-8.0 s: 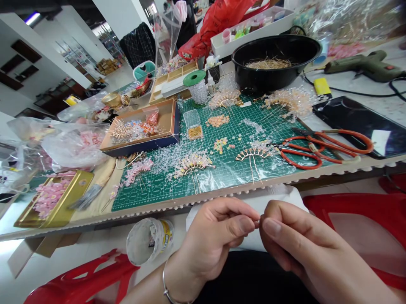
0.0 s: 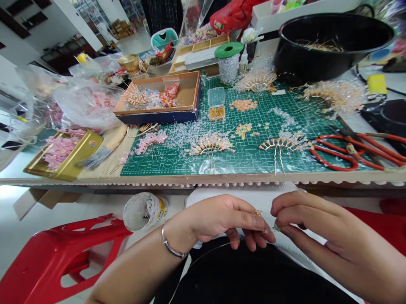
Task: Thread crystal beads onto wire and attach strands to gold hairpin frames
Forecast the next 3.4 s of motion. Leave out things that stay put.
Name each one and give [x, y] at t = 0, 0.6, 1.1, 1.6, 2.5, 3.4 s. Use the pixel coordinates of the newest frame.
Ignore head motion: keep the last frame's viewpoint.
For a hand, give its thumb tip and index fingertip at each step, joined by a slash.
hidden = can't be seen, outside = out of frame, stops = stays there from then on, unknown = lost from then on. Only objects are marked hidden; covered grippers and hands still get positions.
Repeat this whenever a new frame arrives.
thin gold wire with crystal beads: [271, 226] [272, 231] [267, 226] [260, 190] [256, 184] [258, 184]
left hand: [269, 226]/[273, 243] [273, 237]/[269, 245] [271, 231]/[266, 241] [265, 194]/[264, 205] [255, 186]/[261, 195] [258, 189]/[262, 201]
right hand: [284, 227]/[275, 229] [288, 233]/[282, 234] [292, 224]/[283, 222] [279, 216]/[277, 213] [249, 231]/[258, 242] [261, 211]/[246, 206]

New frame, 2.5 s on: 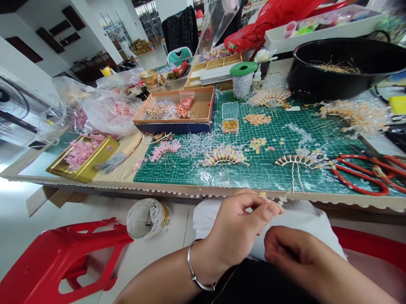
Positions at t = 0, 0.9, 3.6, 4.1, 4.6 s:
left hand: [279, 206]/[284, 215] [283, 209]/[287, 223] [283, 116]/[283, 122] [295, 118]/[289, 127] [355, 177]/[348, 189]
right hand: [267, 254]/[278, 267] [284, 233]/[267, 226] unknown

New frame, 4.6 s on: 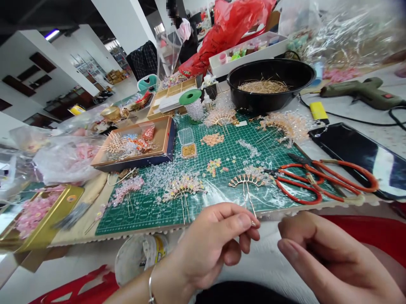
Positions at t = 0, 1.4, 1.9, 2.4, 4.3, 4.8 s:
left hand: [257, 219]/[258, 230] [247, 164]/[250, 169] [236, 138]/[234, 146] [255, 230]/[249, 233] [183, 147]/[188, 151] [187, 147]/[188, 152]

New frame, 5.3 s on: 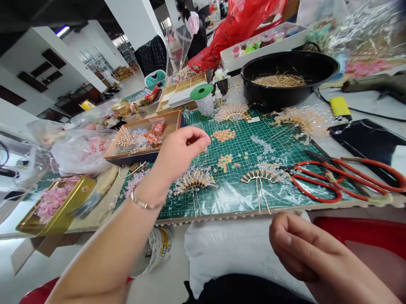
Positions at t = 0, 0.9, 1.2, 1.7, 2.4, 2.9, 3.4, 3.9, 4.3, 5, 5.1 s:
thin gold wire with crystal beads: [271, 221] [279, 220] [321, 193] [323, 205] [292, 224] [283, 253] [285, 265] [285, 253] [282, 225] [276, 262] [274, 272]
left hand: [209, 144]/[208, 147] [232, 176]/[231, 183] [240, 187]/[238, 189] [233, 174]/[232, 179] [258, 161]/[260, 165] [282, 245]/[269, 243] [300, 288]/[278, 252] [280, 254]/[293, 266] [236, 185]/[239, 189] [259, 241]/[256, 252] [260, 261]/[250, 260]
right hand: [275, 225]/[286, 260] [287, 218]/[301, 260] [332, 193]/[355, 220] [334, 201]/[362, 239] [298, 225]/[315, 257] [291, 251]/[299, 276] [284, 254]/[294, 289] [281, 252]/[278, 266] [279, 223]/[289, 248] [280, 266]/[295, 294] [278, 279]/outside

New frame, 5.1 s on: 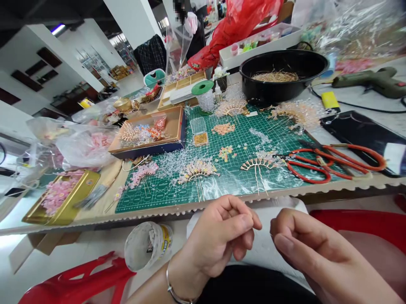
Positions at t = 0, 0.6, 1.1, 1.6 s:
thin gold wire with crystal beads: [270, 231] [272, 272] [269, 278] [264, 270]
left hand: [258, 217]/[249, 221] [267, 266]/[249, 231] [270, 287]/[252, 227] [267, 281]/[249, 221]
right hand: [272, 233]/[286, 257] [272, 265]/[293, 297] [271, 271]/[296, 302] [265, 263]/[287, 294]

